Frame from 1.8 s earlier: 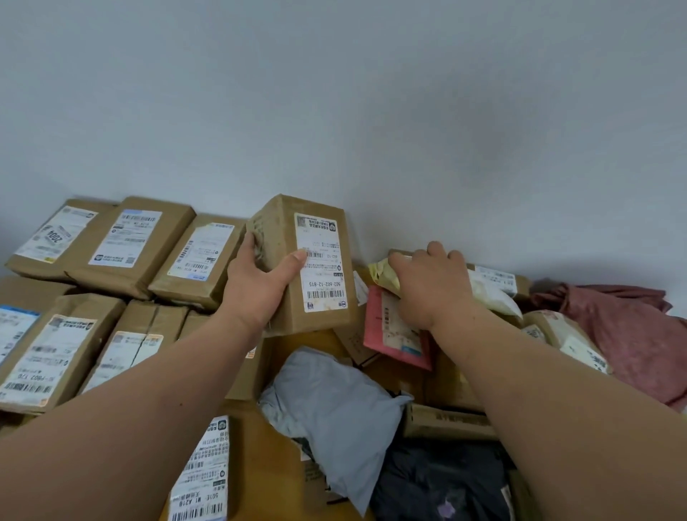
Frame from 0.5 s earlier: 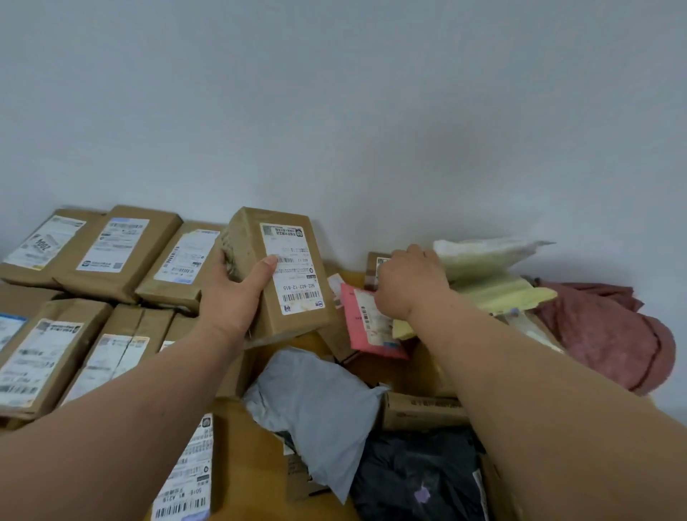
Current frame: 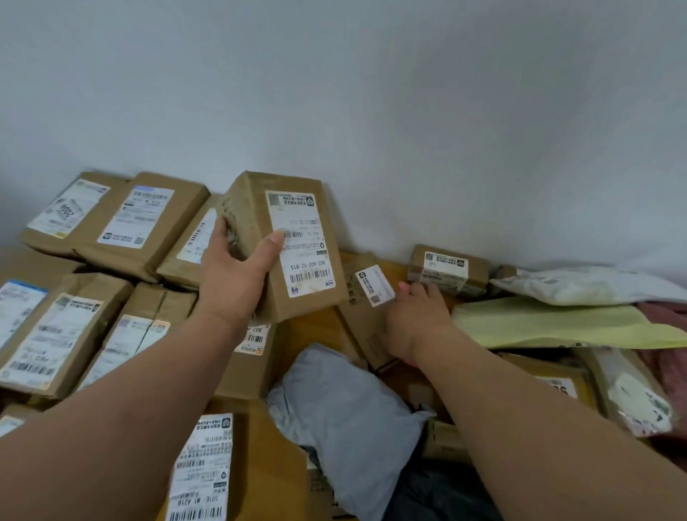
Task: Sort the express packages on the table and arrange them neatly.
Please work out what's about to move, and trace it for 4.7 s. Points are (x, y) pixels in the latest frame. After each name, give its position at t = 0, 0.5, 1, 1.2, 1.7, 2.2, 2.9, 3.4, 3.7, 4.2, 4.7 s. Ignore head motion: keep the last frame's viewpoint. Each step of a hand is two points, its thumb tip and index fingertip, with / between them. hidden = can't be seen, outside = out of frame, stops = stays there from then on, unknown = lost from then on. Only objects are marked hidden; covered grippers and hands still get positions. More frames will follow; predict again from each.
tall cardboard box with white label: (286, 245) (264, 227) (269, 249) (268, 246) (342, 272) (369, 288) (403, 287) (397, 286) (401, 288) (392, 282) (395, 286)
small pink mailer: (430, 325) (436, 313) (421, 366) (421, 366) (421, 366) (421, 366) (421, 366) (421, 366) (421, 366) (421, 366) (445, 346)
flat brown box with small white label: (368, 306) (359, 296) (343, 290) (335, 299) (327, 300) (318, 302) (336, 290) (333, 285) (335, 284) (328, 281) (329, 285)
left hand: (284, 230)/(227, 213) (254, 214)/(208, 204) (252, 232)/(226, 224) (252, 229)/(227, 223) (327, 250)/(305, 251) (322, 260)/(321, 268) (357, 341)/(351, 317) (345, 328)/(342, 314) (350, 330)/(334, 307) (363, 329)/(343, 289) (379, 329)/(367, 284)
right hand: (384, 336)/(391, 307) (349, 341)/(378, 278) (326, 290)/(368, 275) (350, 302)/(360, 281) (358, 272)/(346, 275) (385, 275)/(368, 287) (419, 270)/(407, 281) (414, 264)/(427, 280) (419, 269)/(430, 283) (435, 280)/(416, 291) (436, 334)/(432, 327)

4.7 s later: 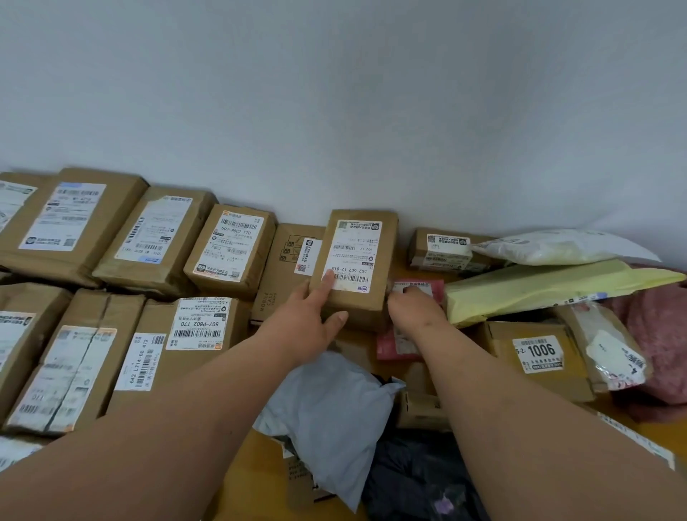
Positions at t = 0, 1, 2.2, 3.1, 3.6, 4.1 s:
small pink mailer: (411, 319) (419, 335) stops
light grey poly mailer: (327, 419) (327, 419) (437, 263) (441, 280) stops
flat brown box with blue-edged label: (302, 479) (302, 479) (302, 479) (270, 415) (259, 417) (263, 409)
left hand: (343, 310)/(329, 265) (304, 308)/(303, 270) (249, 371)/(245, 328) (254, 412)/(249, 392) (263, 426)/(259, 401) (276, 413)/(266, 379)
right hand: (402, 309)/(399, 303) (383, 278)/(402, 279) (472, 292)/(526, 241) (293, 402)/(306, 373) (293, 401)/(283, 395) (276, 381)/(270, 394)

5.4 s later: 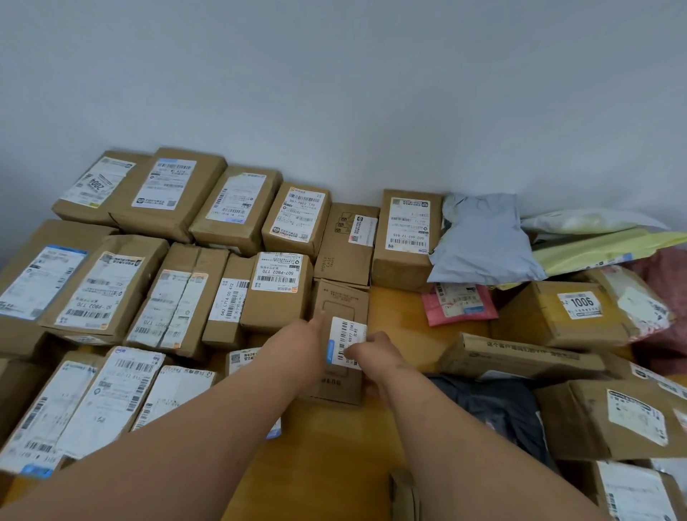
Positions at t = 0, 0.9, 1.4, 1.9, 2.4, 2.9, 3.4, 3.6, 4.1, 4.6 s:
flat brown box with blue-edged label: (336, 343) (332, 330) (333, 329) (324, 331) stops
flat brown box with blue-edged label: (521, 359) (552, 378) (471, 337) (413, 360) (414, 352) (404, 350) (400, 346) (395, 342) (395, 344) (400, 348)
left hand: (311, 363)/(323, 318) (387, 369)/(381, 348) (369, 342)/(359, 321) (367, 371)/(360, 339) (385, 361)/(378, 339) (386, 330)/(374, 337) (378, 326)/(383, 330) (374, 328)/(366, 322) (368, 327)/(356, 314) (368, 353)/(367, 337)
right hand: (347, 353)/(359, 340) (482, 356)/(474, 321) (479, 273)/(483, 265) (445, 316)/(443, 305) (422, 337)/(424, 323) (392, 331)/(395, 335) (402, 369)/(384, 337) (419, 359)/(408, 346) (431, 370)/(433, 352) (426, 361)/(425, 345)

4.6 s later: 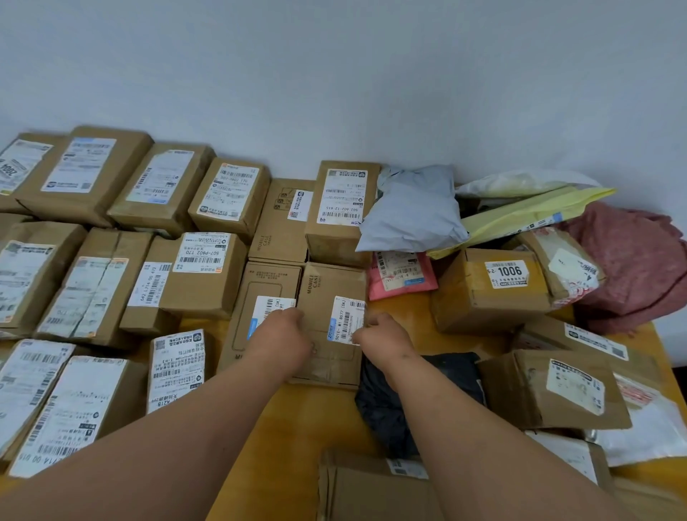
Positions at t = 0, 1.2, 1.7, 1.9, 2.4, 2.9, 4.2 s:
large taped cardboard box: (379, 488) (379, 488) (384, 520) outside (262, 494) (279, 517) outside
left hand: (297, 331)/(301, 315) (342, 444)/(310, 414) outside outside (208, 498)/(213, 481) (227, 468)/(260, 496) (250, 520)/(207, 477)
right hand: (359, 336)/(362, 320) (382, 436)/(393, 401) outside/(393, 465) (345, 490)/(358, 465) (312, 486)/(315, 443) (302, 480)/(299, 474) outside/(274, 449)

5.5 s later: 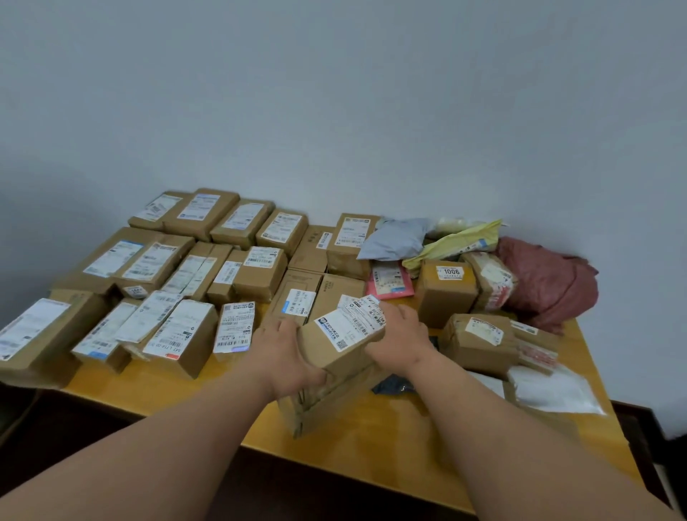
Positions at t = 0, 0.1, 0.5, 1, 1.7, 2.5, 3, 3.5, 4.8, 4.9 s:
large taped cardboard box: (335, 360) (327, 364) (256, 396) (190, 385) (190, 373) (147, 377) stops
cardboard box with red-marked label: (489, 386) (489, 386) (489, 386) (489, 386) (489, 386) (477, 422) (454, 423) (429, 473) (239, 376) (241, 375)
left hand: (332, 373)/(301, 323) (324, 382)/(293, 334) (215, 424)/(202, 360) (96, 410)/(107, 341) (109, 379)/(122, 316) (394, 401)/(384, 392) (426, 419)/(426, 427) (403, 436)/(397, 439) (260, 348)/(253, 334) (266, 343)/(257, 331)
right hand: (367, 345)/(378, 301) (350, 350)/(365, 308) (275, 407)/(284, 327) (172, 405)/(197, 343) (164, 393)/(203, 330) (472, 420)/(503, 390) (469, 427)/(475, 413) (444, 427)/(458, 437) (270, 370)/(275, 360) (283, 367)/(291, 355)

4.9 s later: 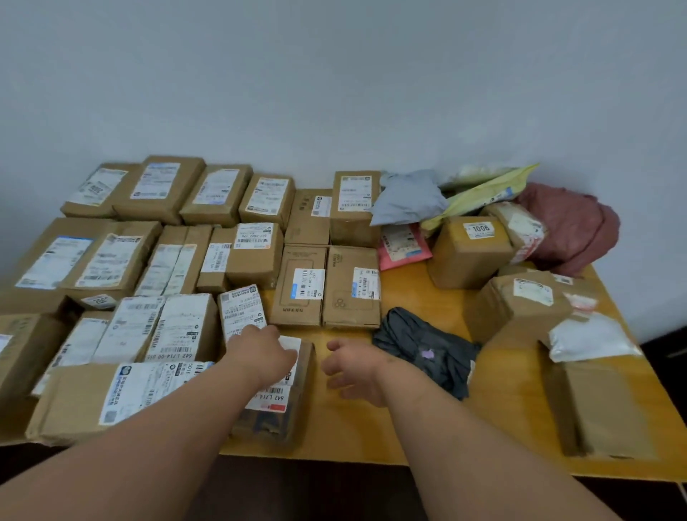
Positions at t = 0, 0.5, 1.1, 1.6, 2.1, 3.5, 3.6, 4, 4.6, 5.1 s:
cardboard box with red-marked label: (273, 389) (278, 374) (278, 374) (278, 374) (278, 374) (278, 374) (278, 374) (278, 374) hidden hidden
small cardboard box with two labels: (517, 308) (515, 308) (488, 309) (429, 289) (379, 320) (346, 364) (351, 361) (368, 344) (368, 344) hidden
black poly mailer: (426, 350) (426, 359) (420, 369) (420, 369) (420, 369) (429, 349) (434, 334) (477, 322) (585, 314) (565, 311)
left hand: (294, 345)/(276, 330) (414, 334)/(394, 320) (492, 289)/(464, 294) (462, 295)/(405, 289) (372, 313)/(355, 314) (402, 343)/(391, 314) (409, 338)/(398, 310) (481, 311)/(442, 289) (552, 280)/(527, 252) (474, 251)/(451, 235)
right hand: (323, 370)/(322, 351) (508, 315)/(509, 280) (537, 291)/(519, 292) (472, 288)/(453, 275) (407, 305)/(403, 301) (448, 385)/(451, 342) (456, 363)/(460, 339) (516, 340)/(496, 333) (612, 305)/(624, 293) (537, 252)/(531, 240)

